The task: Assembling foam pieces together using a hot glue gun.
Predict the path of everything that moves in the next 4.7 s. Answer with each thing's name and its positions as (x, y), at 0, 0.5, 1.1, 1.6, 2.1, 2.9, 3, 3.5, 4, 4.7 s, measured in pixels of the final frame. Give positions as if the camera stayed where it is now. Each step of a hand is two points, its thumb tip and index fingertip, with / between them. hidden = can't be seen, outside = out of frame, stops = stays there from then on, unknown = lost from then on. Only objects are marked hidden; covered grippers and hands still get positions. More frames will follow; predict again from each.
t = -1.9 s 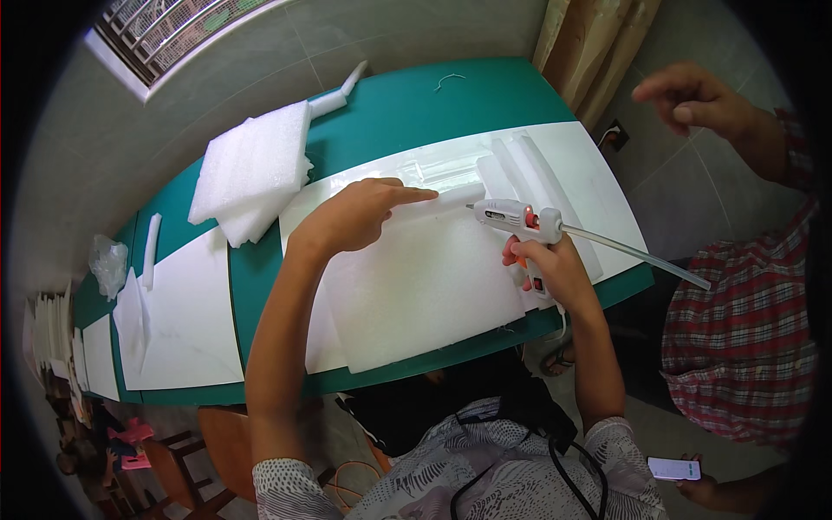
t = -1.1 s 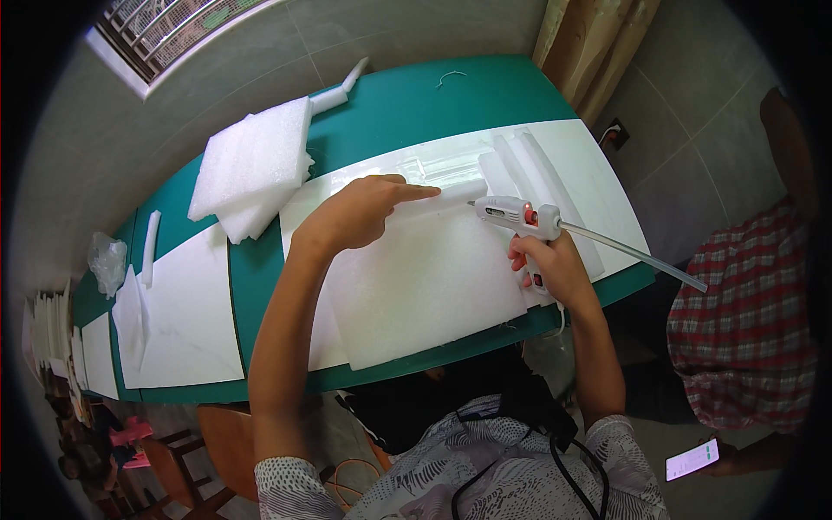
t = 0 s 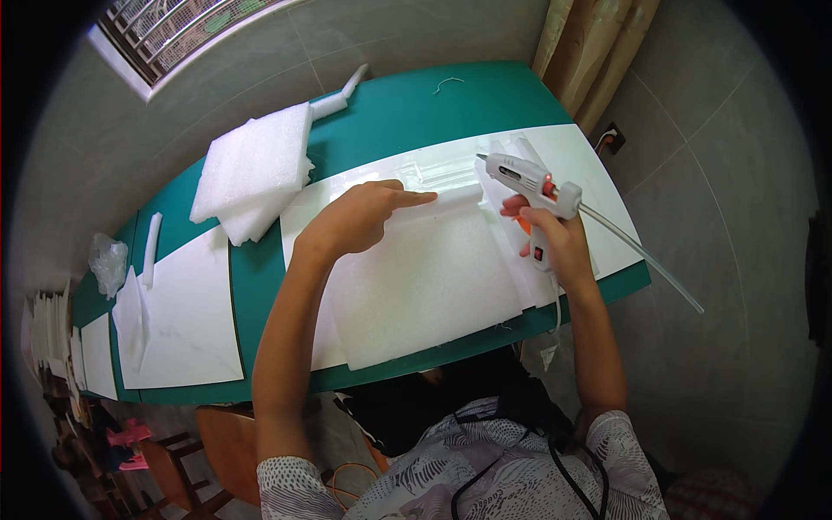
white hot glue gun: (536, 185) (508, 173) (506, 172) (516, 169) (596, 187) (665, 247) (664, 243) (671, 253) stops
left hand: (370, 216)/(430, 197) (383, 213)/(410, 197) (352, 220)/(366, 214) (350, 217)/(363, 208) (360, 202)/(373, 192) (511, 275)/(523, 254) (515, 282)/(523, 257) (558, 298)/(556, 281) (546, 297)/(554, 289) (557, 303)/(551, 292)
right hand: (527, 208)/(511, 193) (499, 193)/(486, 181) (498, 192)/(485, 188) (505, 192)/(489, 174) (585, 205)/(570, 175) (656, 261)/(645, 234) (655, 262)/(643, 236) (662, 269)/(647, 247) (661, 271)/(650, 245) (662, 270)/(644, 253)

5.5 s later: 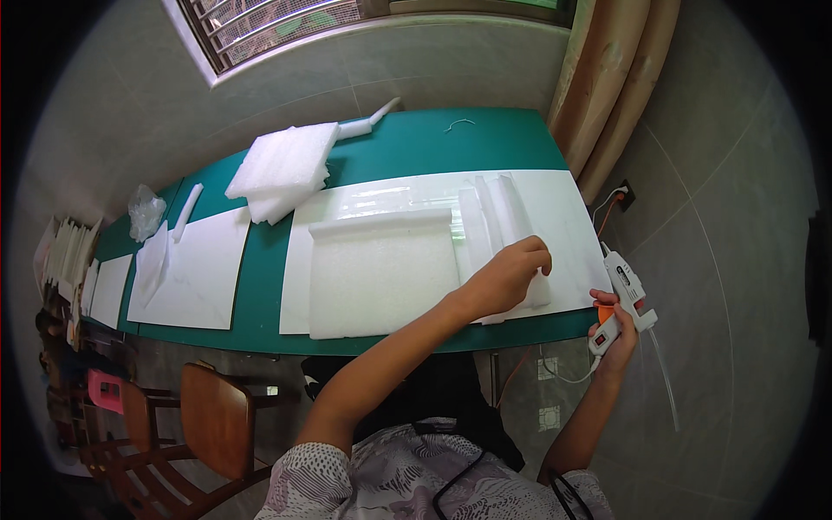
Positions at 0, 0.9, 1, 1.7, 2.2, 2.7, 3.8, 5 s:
white hot glue gun: (629, 290) (640, 305) (638, 294) (613, 277) (611, 275) (608, 275) (599, 276) (591, 278)
long white foam strip: (519, 231) (631, 277) (622, 221) (318, 316) (316, 316) (323, 315) (327, 327) (387, 310)
left hand: (534, 277)/(543, 274) (573, 293)/(613, 239) (542, 289)/(560, 186) (296, 277)/(294, 250) (305, 279)/(304, 251) (310, 277)/(300, 246) (318, 288)/(313, 266) (321, 336)/(318, 317)
right hand: (618, 305)/(605, 289) (626, 304)/(613, 292) (625, 303)/(610, 291) (597, 298)/(591, 267) (595, 295)/(591, 267) (594, 295)/(587, 271) (584, 297)/(573, 278) (574, 296)/(570, 269)

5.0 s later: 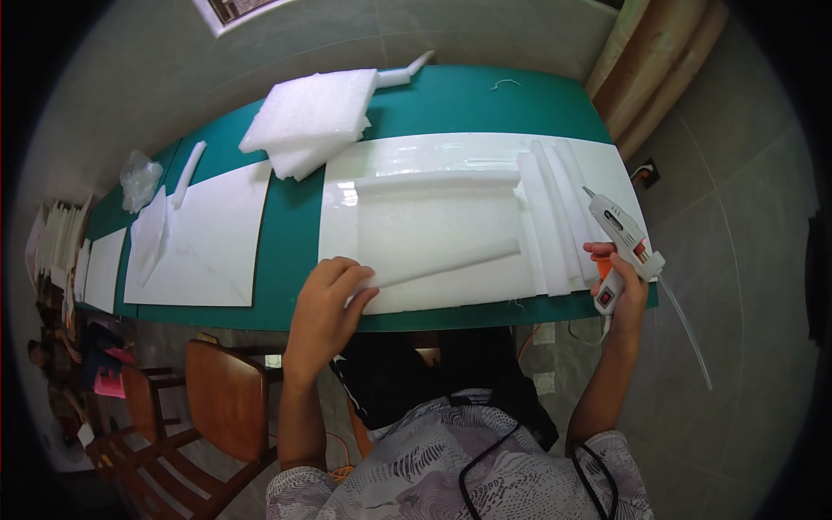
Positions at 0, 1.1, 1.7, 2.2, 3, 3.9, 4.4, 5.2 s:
white hot glue gun: (627, 238) (621, 236) (606, 226) (550, 214) (530, 223) (519, 220) (434, 251) (425, 260)
long white foam strip: (435, 263) (460, 302) (457, 305) (461, 312) (460, 313) (436, 304) (429, 311) (420, 310)
white foam sheet with raised edge: (439, 237) (439, 237) (439, 237) (439, 237) (439, 237) (429, 226) (420, 216) (412, 211)
left hand: (371, 291)/(370, 271) (407, 318)/(420, 293) (384, 325)/(382, 302) (387, 335)/(386, 312) (388, 333)/(385, 314) (355, 294)/(357, 275) (355, 311)/(359, 289) (357, 316)/(359, 294)
right hand: (614, 253)/(605, 229) (609, 253)/(601, 227) (597, 248)/(585, 220) (550, 249)/(530, 239) (539, 256)/(524, 254) (525, 248)/(507, 236) (441, 270)/(443, 270) (425, 278)/(438, 281)

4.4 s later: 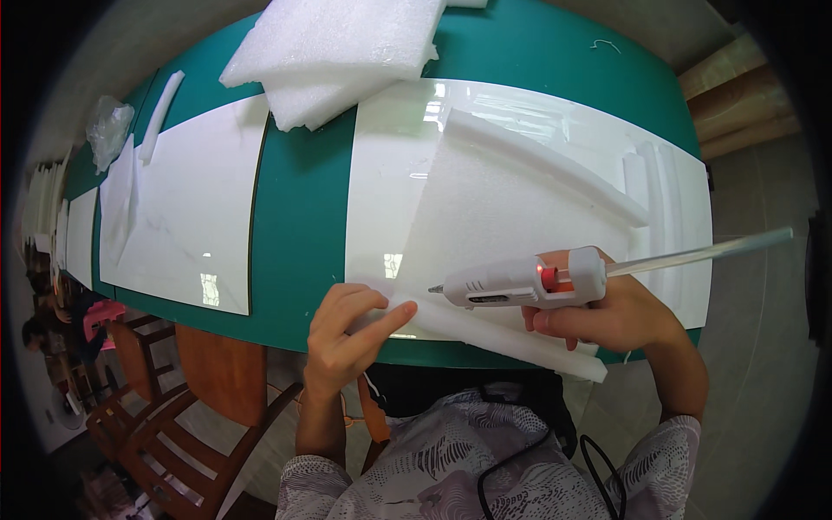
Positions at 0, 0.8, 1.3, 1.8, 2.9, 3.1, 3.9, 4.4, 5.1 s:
white hot glue gun: (526, 283) (508, 288) (508, 289) (504, 288) (508, 288) (505, 289) (497, 287) (555, 293) (577, 307)
right hand: (538, 321)/(531, 307) (514, 326)/(520, 317) (520, 326)/(521, 319) (516, 318)/(515, 311) (521, 331)/(523, 316) (516, 328)/(517, 314) (509, 324)/(506, 299) (568, 331)/(555, 307) (582, 343)/(573, 327)

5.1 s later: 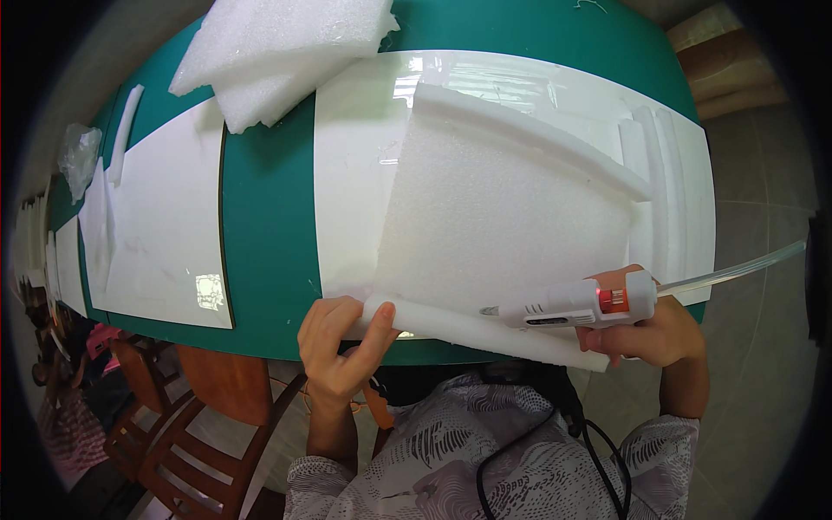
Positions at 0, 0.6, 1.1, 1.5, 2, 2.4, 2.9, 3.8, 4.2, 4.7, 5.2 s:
white hot glue gun: (580, 302) (589, 311) (582, 308) (577, 310) (579, 310) (575, 308) (582, 311) (590, 306) (625, 307) (648, 309) (651, 303)
long white foam strip: (481, 333) (483, 333) (489, 334) (486, 332) (486, 331) (485, 331) (485, 331) (484, 330) (488, 328) (496, 329) (496, 326)
white foam sheet with raised edge: (507, 217) (507, 220) (510, 222) (511, 221) (510, 220) (510, 220) (510, 220) (509, 222) (514, 229) (527, 232) (530, 231)
left hand: (390, 320)/(390, 305) (413, 330)/(392, 307) (418, 337)/(442, 320) (436, 345)/(464, 328) (435, 346)/(464, 326) (434, 345)/(464, 325) (433, 345)/(462, 324) (436, 342)/(462, 319) (438, 344)/(460, 317) (452, 346)/(484, 319) (466, 339)/(484, 319)
right hand: (586, 342)/(576, 322) (605, 353)/(586, 332) (594, 347)/(582, 319) (590, 349)/(582, 322) (592, 345)/(585, 323) (587, 355)/(585, 318) (595, 345)/(592, 329) (601, 345)/(596, 320) (631, 345)/(622, 322) (654, 336)/(641, 325) (654, 333)/(639, 320)

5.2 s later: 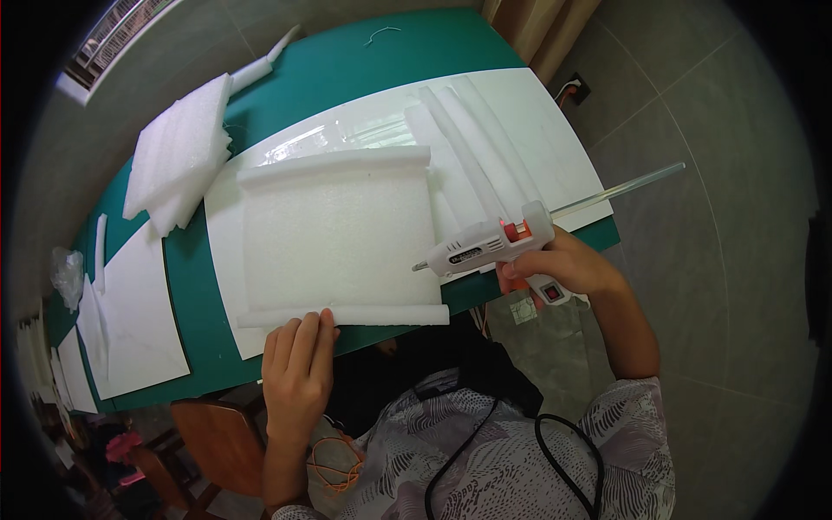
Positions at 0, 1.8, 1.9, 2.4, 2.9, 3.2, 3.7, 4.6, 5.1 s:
white hot glue gun: (494, 242) (492, 260) (494, 262) (485, 275) (494, 266) (495, 264) (494, 264) (486, 270) (493, 267)
left hand: (324, 334)/(322, 311) (374, 334)/(381, 321) (374, 334)/(381, 321) (375, 343)/(383, 328) (370, 332)/(383, 319) stops
right hand: (508, 268)/(497, 265) (509, 286)/(496, 277) (509, 287)/(497, 277) (500, 300)/(490, 290) (512, 287)/(497, 277) (513, 285)/(501, 279) (514, 291)/(494, 272) (502, 297)/(496, 286) (507, 295)/(501, 277)

